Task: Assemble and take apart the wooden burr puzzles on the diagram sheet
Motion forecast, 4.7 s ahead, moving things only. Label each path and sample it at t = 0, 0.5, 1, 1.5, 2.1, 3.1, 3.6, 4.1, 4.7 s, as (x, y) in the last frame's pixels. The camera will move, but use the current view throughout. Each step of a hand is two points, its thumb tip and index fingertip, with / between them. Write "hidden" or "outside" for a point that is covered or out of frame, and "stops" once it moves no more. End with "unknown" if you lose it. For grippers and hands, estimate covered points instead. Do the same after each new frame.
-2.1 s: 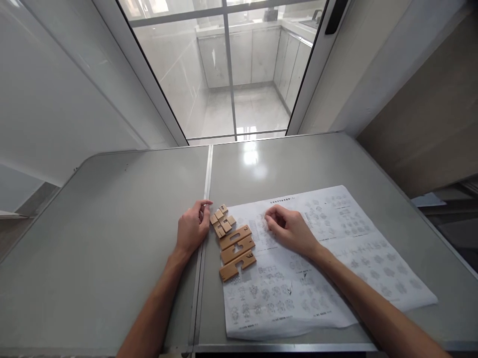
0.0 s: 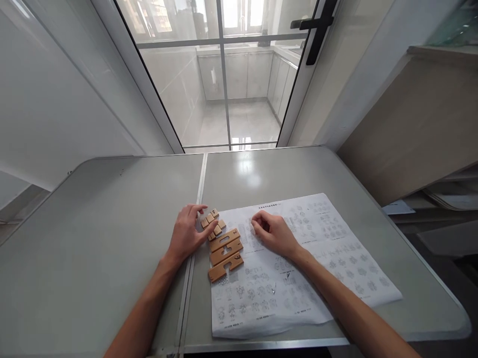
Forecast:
small notched wooden block: (207, 228) (208, 227) (206, 226) (204, 223) (242, 245) (250, 235) (249, 234) (249, 233) (248, 230)
small notched wooden block: (214, 223) (214, 223) (212, 222) (210, 220) (242, 236) (259, 235) stops
small notched wooden block: (219, 219) (219, 218) (218, 218) (216, 216) (243, 225) (268, 236) (266, 235) (266, 225) (265, 220)
left hand: (215, 221)/(208, 211) (224, 231)/(215, 209) (222, 228)/(212, 209) (219, 226)/(209, 207) (252, 248)/(247, 220) (257, 251)/(252, 227) (256, 252)/(251, 226) (256, 251)/(251, 226) (255, 246)/(250, 221)
right hand: (254, 223)/(255, 229) (253, 223)/(255, 229) (253, 223)/(254, 229) (253, 223)/(254, 228) (264, 205)/(266, 213) (263, 220)/(266, 222) (265, 227)/(265, 223) (263, 219)/(264, 216) (265, 207)/(267, 219)

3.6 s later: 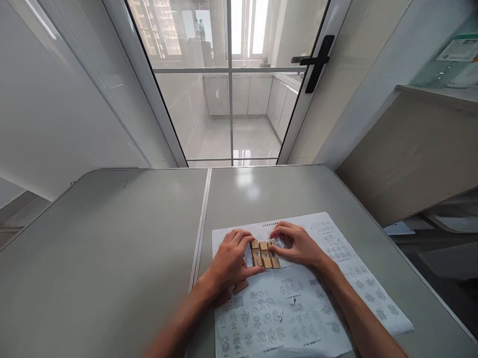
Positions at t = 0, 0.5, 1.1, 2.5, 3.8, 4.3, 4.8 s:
small notched wooden block: (273, 255) (273, 243) (272, 239) (258, 245) (261, 246) (255, 250) (251, 244)
left hand: (263, 272)/(258, 244) (263, 272)/(258, 245) (263, 266)/(258, 239) (261, 260)/(256, 241) (259, 258)/(263, 246) (266, 270)/(255, 249) (262, 258)/(251, 240)
right hand: (272, 246)/(272, 242) (270, 237)/(271, 234) (273, 226)/(275, 238) (259, 247)/(267, 246) (262, 245)/(269, 250) (265, 237)/(267, 245) (261, 249)/(264, 243)

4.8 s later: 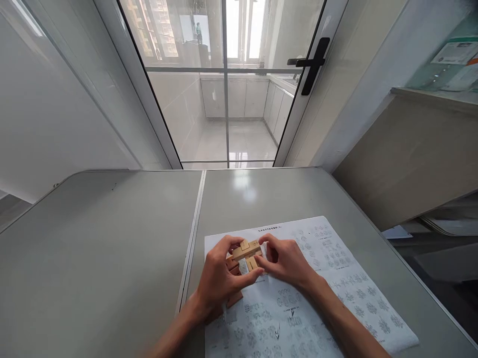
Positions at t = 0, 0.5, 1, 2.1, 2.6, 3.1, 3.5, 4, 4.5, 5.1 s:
small notched wooden block: (249, 259) (248, 257) (246, 254) (242, 247) (244, 247) (243, 247) (243, 248) (243, 253) (245, 250) (252, 261)
small notched wooden block: hidden (260, 254) (265, 247) (254, 242) (250, 245) (249, 246) (249, 246) (248, 248) (245, 242) (252, 252)
small notched wooden block: (246, 253) (243, 251) (244, 248) (238, 240) (240, 241) (240, 242) (240, 243) (243, 247) (242, 241) (249, 249)
left hand: (257, 269)/(245, 248) (255, 268)/(244, 246) (253, 267)/(242, 245) (248, 256)/(237, 239) (248, 258)/(241, 236) (247, 258)/(243, 237) (246, 260)/(243, 238) (248, 260)/(248, 241) (255, 264)/(245, 234) (263, 282)/(255, 243)
right hand: (257, 257)/(260, 251) (260, 260)/(257, 255) (265, 241)/(261, 235) (258, 246)/(250, 240) (257, 249)/(253, 244) (258, 250)/(250, 244) (259, 251)/(249, 245) (257, 255)/(247, 252) (263, 245)/(260, 235) (260, 253)/(254, 258)

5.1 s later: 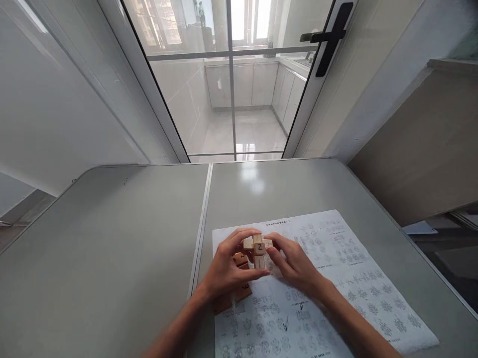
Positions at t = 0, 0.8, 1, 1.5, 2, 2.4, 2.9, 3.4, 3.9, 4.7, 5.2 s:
small notched wooden block: (259, 256) (260, 254) (269, 231) (328, 227) stops
small notched wooden block: (259, 247) (264, 254) (271, 230) (329, 227) (329, 230) stops
small notched wooden block: (256, 244) (257, 250) (266, 230) (327, 226) stops
flat wooden plate with closed slot: hidden hidden hidden (233, 263) (231, 269) (231, 271) (231, 272) (231, 272) (235, 266) (242, 228) (234, 223)
flat notched wooden plate: (234, 297) (234, 297) (234, 297) (234, 297) (233, 295) (234, 296) (230, 297) (240, 299) (268, 288) (256, 244) (248, 237)
flat notched wooden plate: (237, 261) (237, 261) (237, 261) (237, 261) (233, 271) (233, 275) (231, 279) (236, 285) stops
left hand: (270, 276)/(263, 237) (269, 272)/(265, 235) (258, 262)/(250, 222) (238, 312)/(229, 266) (232, 301)/(226, 268) (234, 305)/(227, 269) (233, 307)/(232, 276) (224, 295)/(230, 275) (231, 273)/(233, 265) (240, 236)/(246, 230) (232, 232)/(236, 223)
right hand: (267, 247)/(262, 252) (268, 241)/(276, 260) (280, 224)/(282, 246) (336, 226)/(344, 246) (337, 232)/(345, 252) (279, 303)/(279, 300) (242, 308)/(238, 303) (251, 309)/(256, 317) (270, 301)/(270, 309) (254, 253)/(257, 264) (247, 245)/(245, 251)

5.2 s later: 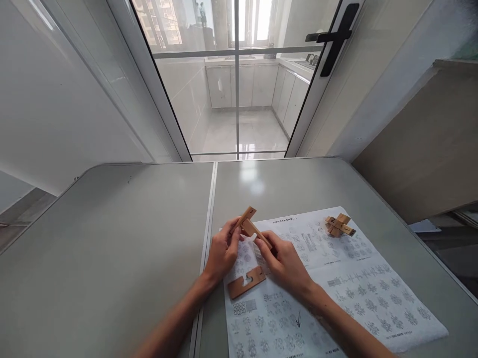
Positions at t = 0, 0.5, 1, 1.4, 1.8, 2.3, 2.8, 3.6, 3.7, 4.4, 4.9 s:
flat wooden plate with closed slot: (243, 220) (245, 221) (247, 223) (247, 223) (249, 225) (250, 225) (251, 229) stops
left hand: (241, 229)/(244, 220) (244, 231)/(248, 219) (244, 234)/(250, 220) (244, 234)/(250, 218) (245, 236)/(253, 219) (255, 242)/(255, 220) (253, 244)/(255, 224) (252, 242)/(256, 223) (252, 242)/(256, 223) (252, 244)/(256, 225) (252, 245)/(256, 227)
right hand: (257, 241)/(255, 248) (260, 241)/(257, 248) (260, 240)/(257, 247) (260, 240)/(256, 246) (261, 241)/(256, 246) (263, 241)/(255, 246) (262, 241)/(259, 252) (262, 240)/(259, 250) (262, 241)/(259, 251) (263, 242)/(262, 255) (263, 243)/(263, 256)

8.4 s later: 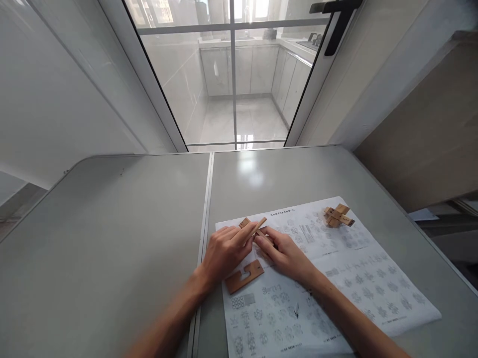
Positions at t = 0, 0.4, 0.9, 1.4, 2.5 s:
flat wooden plate with closed slot: (253, 229) (254, 228) (252, 227) (252, 227) (254, 249)
flat notched wooden plate: (254, 232) (254, 231) (254, 230) (254, 231) (260, 250)
left hand: (248, 235)/(260, 224) (249, 235)/(258, 222) (247, 234)/(255, 217) (247, 233)/(258, 218) (246, 246)/(262, 240)
right hand: (256, 236)/(264, 250) (256, 237)/(265, 250) (254, 238)/(258, 247) (255, 239)/(256, 247) (266, 245)/(268, 264)

